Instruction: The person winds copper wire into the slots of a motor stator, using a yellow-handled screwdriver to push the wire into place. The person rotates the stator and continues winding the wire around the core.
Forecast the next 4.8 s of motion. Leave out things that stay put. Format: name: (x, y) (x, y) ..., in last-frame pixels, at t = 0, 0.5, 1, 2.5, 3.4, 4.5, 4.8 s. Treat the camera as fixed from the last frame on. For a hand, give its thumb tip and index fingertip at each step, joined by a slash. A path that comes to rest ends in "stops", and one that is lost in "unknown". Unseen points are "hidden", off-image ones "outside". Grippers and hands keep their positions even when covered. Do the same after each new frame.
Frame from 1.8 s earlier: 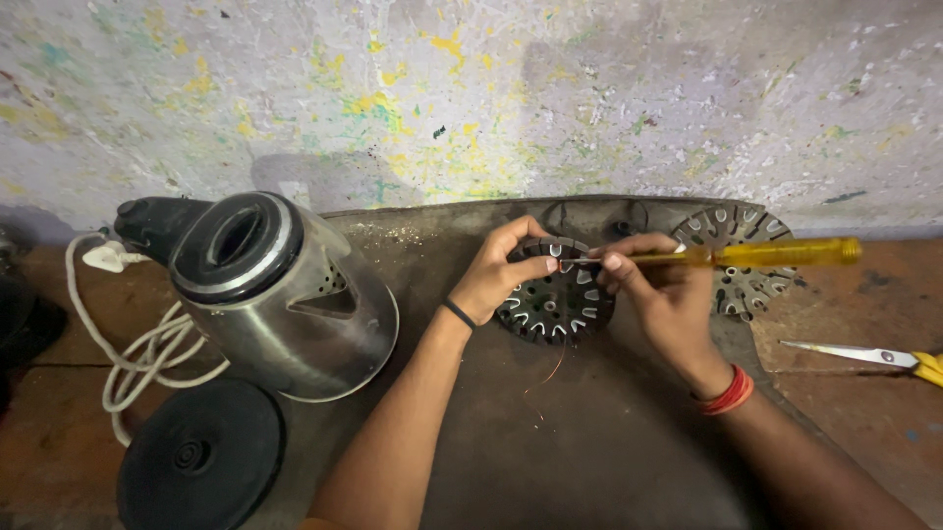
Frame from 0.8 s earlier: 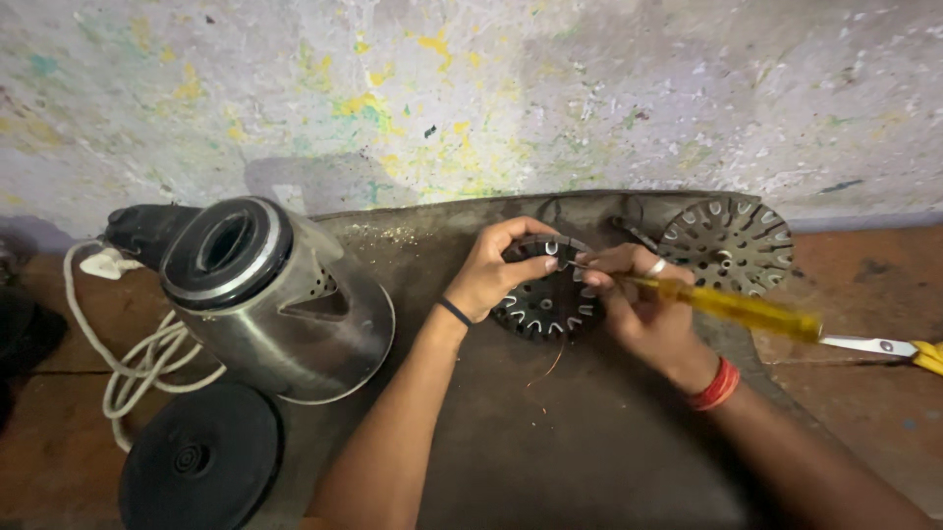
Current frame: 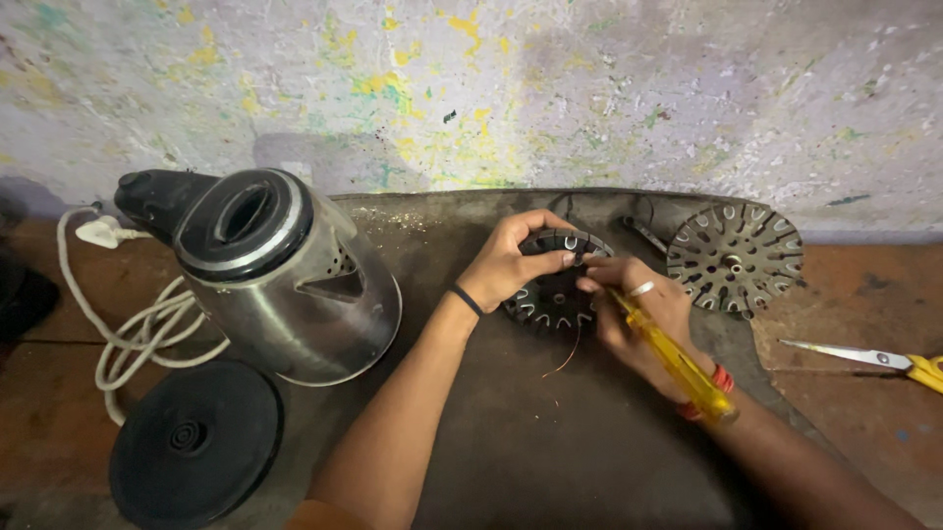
black slotted motor stator: (560, 283) (567, 282) (571, 285) stops
yellow-handled screwdriver: (653, 336) (718, 211) hidden hidden (649, 296) stops
thin copper wire: (570, 355) (570, 355) (570, 355) (620, 295) (593, 347) (606, 342) (608, 342)
left hand: (571, 257)/(574, 240) (561, 243)/(577, 239) (561, 245)/(588, 238) (594, 267)/(605, 215) (572, 253)/(592, 238) (582, 263)/(593, 227) (586, 272)/(593, 240)
right hand: (592, 282)/(598, 274) (672, 228)/(672, 233) (629, 282)/(626, 260) (624, 245)/(624, 228) (630, 270)/(638, 289) (596, 284)/(618, 320) (595, 289)/(613, 322)

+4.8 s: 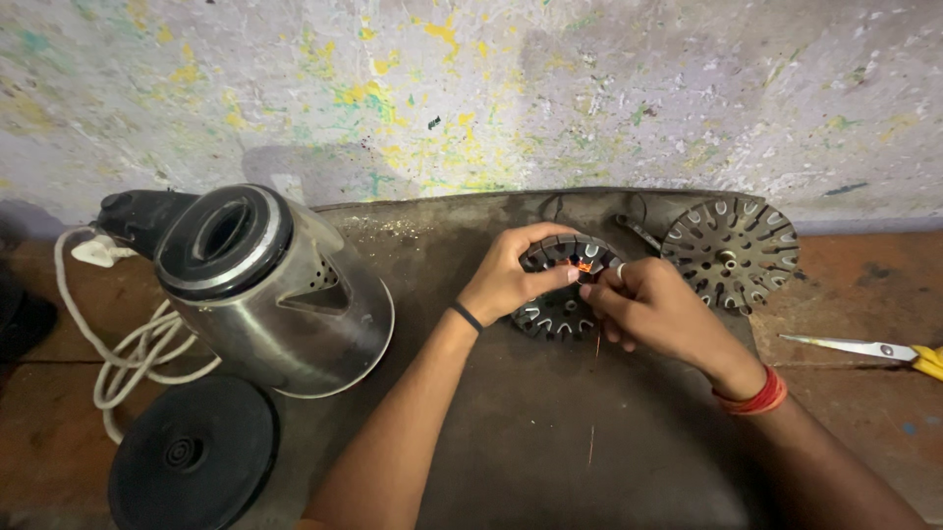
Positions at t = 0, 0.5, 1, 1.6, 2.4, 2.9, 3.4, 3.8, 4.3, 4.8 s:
thin copper wire: (598, 346) (610, 340) (605, 348) (581, 320) (572, 347) (573, 315) (574, 289) (543, 366) (576, 334) (611, 301)
left hand: (575, 275)/(581, 242) (576, 277)/(575, 256) (575, 276)/(584, 236) (576, 272)/(576, 238) (577, 269)/(574, 238) (578, 268)/(574, 235) (566, 260)/(577, 238) (572, 259)/(581, 236) (566, 280)/(596, 266) (575, 264)/(598, 226)
right hand: (585, 292)/(604, 324) (599, 325)/(590, 331) (600, 350)/(580, 350) (590, 351)/(581, 363) (680, 500)/(519, 396) (735, 303)/(718, 323) (584, 318)/(573, 300) (578, 401)/(543, 381) (569, 400)/(561, 392) (619, 265)/(609, 250)

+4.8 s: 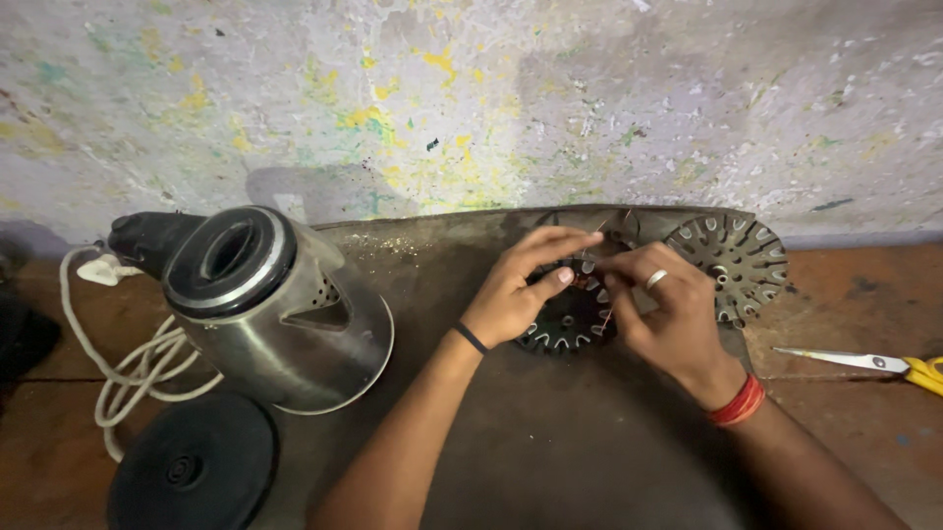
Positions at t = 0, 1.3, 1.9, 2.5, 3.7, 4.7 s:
thin copper wire: (607, 312) (577, 389) (546, 377) (544, 396) (528, 389) (537, 389)
left hand: (572, 277)/(594, 239) (581, 276)/(573, 246) (563, 265)/(563, 270) (568, 272)/(573, 243) (553, 273)/(578, 239) (580, 282)/(576, 259)
right hand: (615, 277)/(605, 262) (600, 364)/(603, 356) (575, 367)/(579, 364) (578, 406)/(582, 400) (581, 368)/(591, 365) (556, 405)/(566, 400)

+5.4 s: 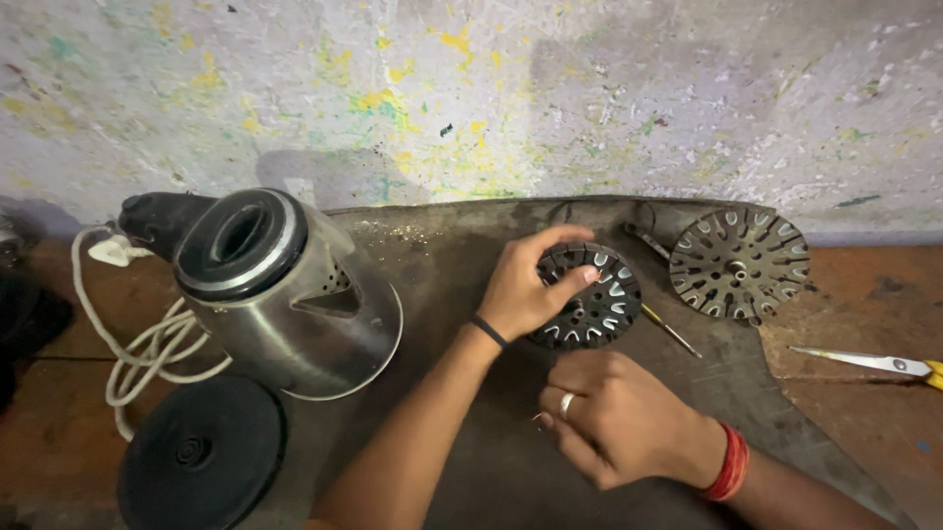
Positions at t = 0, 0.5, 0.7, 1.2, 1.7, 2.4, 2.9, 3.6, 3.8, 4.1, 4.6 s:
thin copper wire: (539, 412) (594, 328) (618, 279) (599, 355) (583, 342) (584, 349) (568, 348) (569, 349) (569, 356) (563, 383) (549, 395)
left hand: (594, 271)/(589, 235) (557, 285)/(584, 277) (561, 261)/(587, 224) (566, 271)/(592, 230) (592, 273)/(596, 229) (580, 265)/(586, 235) (591, 269)/(587, 229) (579, 256)/(575, 250) (586, 264)/(573, 250) (581, 278)/(584, 247) (583, 276)/(589, 250)
right hand: (553, 428)/(566, 421) (609, 326)/(611, 331) (634, 264)/(636, 267) (615, 274)/(615, 259) (593, 336)/(603, 325) (603, 317)/(628, 321) (593, 322)/(604, 320) (599, 308)/(607, 318) (599, 319)/(609, 330) (587, 340)/(595, 347) (564, 384)/(593, 390)

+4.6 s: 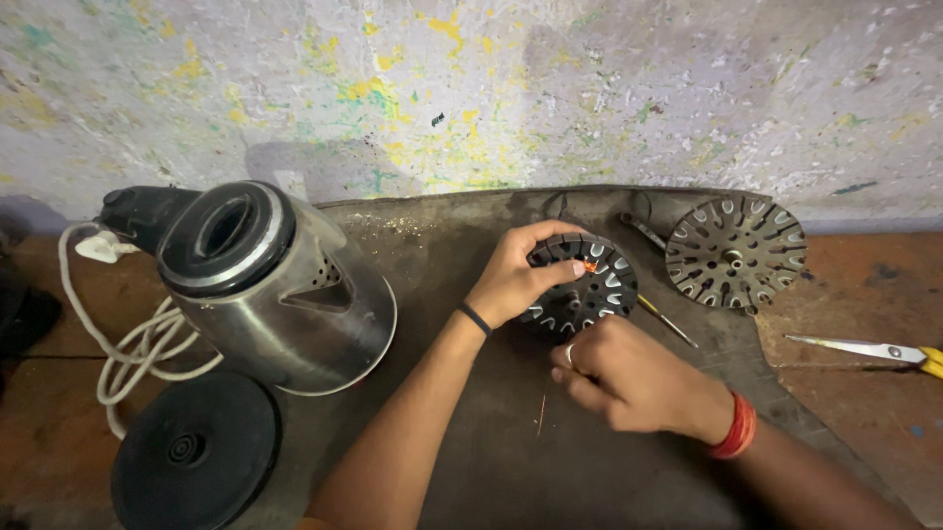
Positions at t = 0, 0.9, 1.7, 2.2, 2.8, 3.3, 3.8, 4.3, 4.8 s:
thin copper wire: (547, 390) (548, 389) (615, 309) (602, 333) (579, 346) (584, 341) (588, 338) (577, 334) (576, 345)
left hand: (580, 270)/(587, 244) (591, 271)/(589, 237) (565, 273)/(597, 235) (575, 274)/(605, 225) (586, 268)/(584, 230) (572, 248)/(584, 239) (554, 230)/(575, 247) (550, 226)/(574, 241) (578, 256)/(584, 256)
right hand: (562, 379)/(591, 385) (555, 410)/(567, 406) (633, 252)/(643, 257) (621, 273)/(618, 265) (597, 312)/(609, 303) (606, 297)/(614, 292) (609, 281)/(622, 293) (592, 285)/(594, 286) (593, 292)/(596, 291)

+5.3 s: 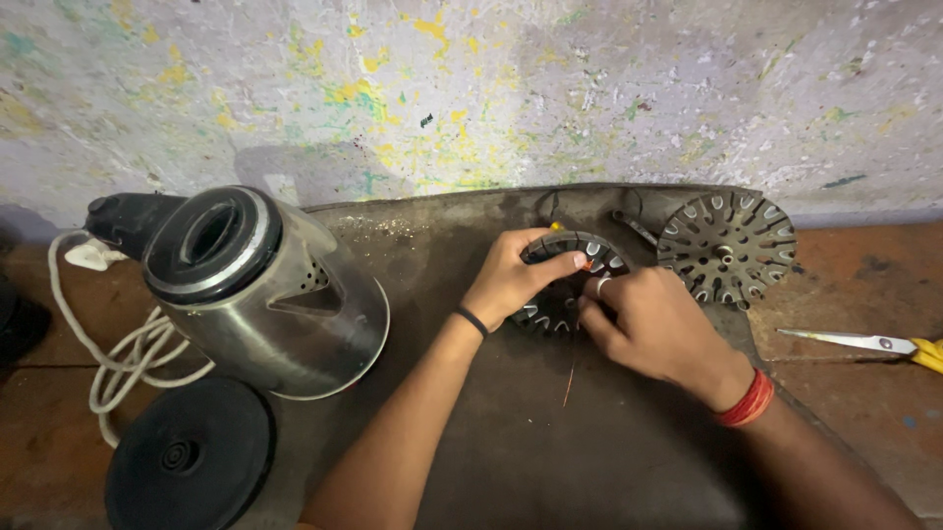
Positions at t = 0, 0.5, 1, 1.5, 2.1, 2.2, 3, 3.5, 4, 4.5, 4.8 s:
yellow-handled screwdriver: hidden hidden (632, 296) (632, 296) (625, 288) (621, 286) (742, 214) (721, 242) (710, 251) (633, 238) (618, 292)
thin copper wire: (573, 361) (559, 368) (538, 358) (538, 380) (530, 359) stops
left hand: (579, 260)/(577, 256) (571, 272)/(568, 265) (571, 270)/(577, 231) (567, 270)/(580, 234) (556, 261)/(554, 232) (551, 261)/(550, 231) (556, 261)/(550, 237) (557, 264)/(551, 237) (560, 265)/(549, 235) (548, 246)/(561, 236) (547, 246)/(560, 238)
right hand: (586, 309)/(598, 311) (571, 321)/(601, 335) (556, 353)/(577, 353) (541, 436)/(532, 418) (641, 308)/(656, 308) (642, 307)/(654, 306) (647, 236)/(651, 226) (623, 255)/(636, 240) (618, 259)/(632, 248) (655, 279)/(653, 261) (639, 262)/(644, 244)

